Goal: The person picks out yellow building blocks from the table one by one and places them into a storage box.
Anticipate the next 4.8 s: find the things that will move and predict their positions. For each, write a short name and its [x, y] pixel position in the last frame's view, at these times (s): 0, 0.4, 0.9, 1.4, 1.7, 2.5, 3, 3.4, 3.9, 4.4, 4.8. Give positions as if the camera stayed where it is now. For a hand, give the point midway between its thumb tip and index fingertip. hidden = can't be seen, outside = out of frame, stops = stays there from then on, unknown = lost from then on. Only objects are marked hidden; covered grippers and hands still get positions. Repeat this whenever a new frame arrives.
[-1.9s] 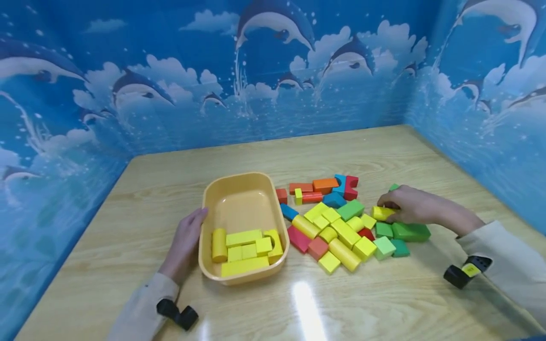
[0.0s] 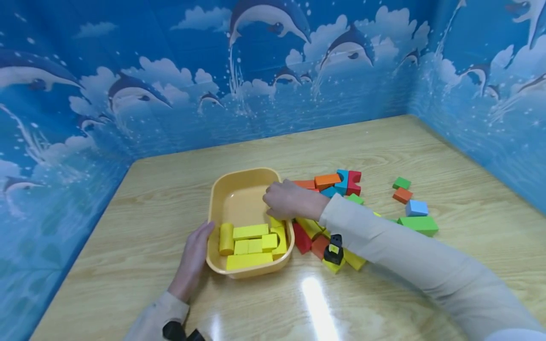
yellow rectangular block: [344, 229] [344, 229] [344, 229] [344, 229] [344, 226] [344, 227] [341, 222] [330, 213] [322, 212] [319, 211] [318, 207]
right hand: [267, 210] [269, 192] [326, 235] [351, 240] [346, 236] [348, 236] [340, 229] [333, 221] [322, 220] [325, 214] [319, 204]

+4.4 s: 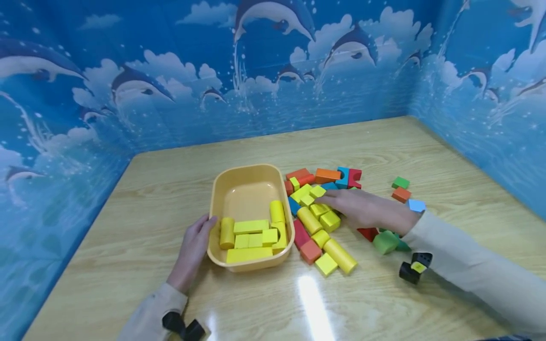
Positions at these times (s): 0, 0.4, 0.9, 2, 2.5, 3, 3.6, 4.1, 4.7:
yellow rectangular block: [320, 208] [319, 203] [259, 197] [257, 216] stops
yellow cylinder block: [340, 256] [340, 256] [340, 256] [340, 256] [340, 256] [340, 256] [331, 252] [335, 253] [330, 235]
right hand: [326, 212] [320, 201] [260, 197] [257, 217] [257, 219] [268, 205] [324, 252] [323, 257] [325, 233]

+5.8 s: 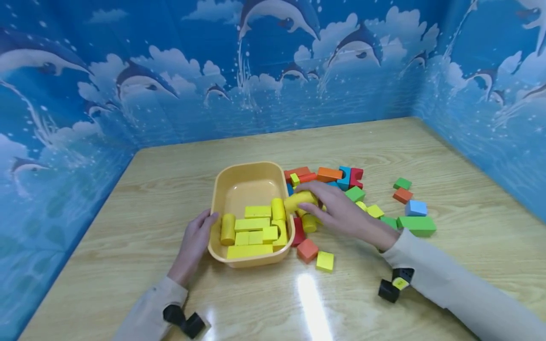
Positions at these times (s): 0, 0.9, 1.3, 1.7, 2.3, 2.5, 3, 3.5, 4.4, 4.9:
yellow cylinder block: [299, 201] [240, 202] [238, 206] [238, 208] [238, 212] [238, 213] [237, 212] [229, 207] stops
right hand: [293, 198] [230, 193] [229, 195] [233, 201] [234, 213] [234, 213] [233, 210] [277, 173] [297, 186] [297, 187]

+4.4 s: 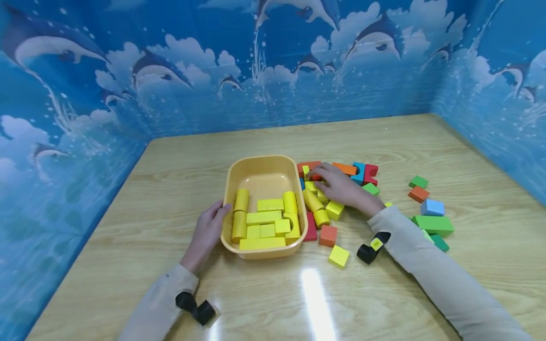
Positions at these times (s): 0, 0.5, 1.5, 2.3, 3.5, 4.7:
thin yellow bar block: [311, 187] [311, 187] hidden [313, 187] [294, 168] [250, 200]
right hand: [310, 181] [310, 182] [301, 167] [304, 188] [287, 161] [248, 193]

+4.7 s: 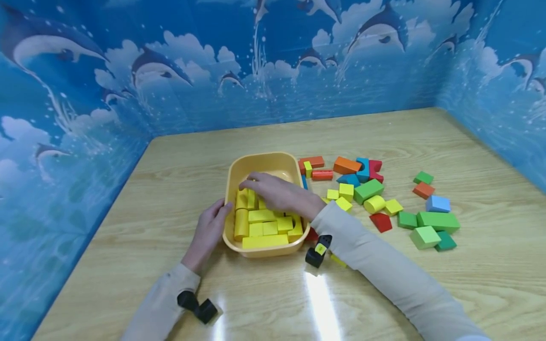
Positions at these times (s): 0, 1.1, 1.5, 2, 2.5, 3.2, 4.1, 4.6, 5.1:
thin yellow bar block: [252, 198] [251, 196] [251, 196] [251, 196] [251, 196] [251, 196] [256, 182] [261, 174] [255, 172]
yellow cylinder block: hidden [316, 201] [315, 192] [288, 171] [266, 188] [262, 189] [264, 185] [265, 182] [259, 191]
right hand: [249, 192] [303, 190] [307, 189] [283, 172] [261, 185] [258, 190] [261, 182] [267, 180] [261, 189]

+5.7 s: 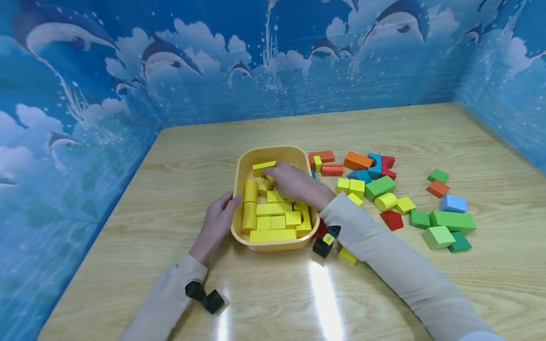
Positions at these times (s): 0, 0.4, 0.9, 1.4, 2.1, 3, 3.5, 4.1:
right hand: [265, 180] [262, 181] [255, 187] [261, 179] [256, 194] [253, 193] [255, 196] [259, 179]

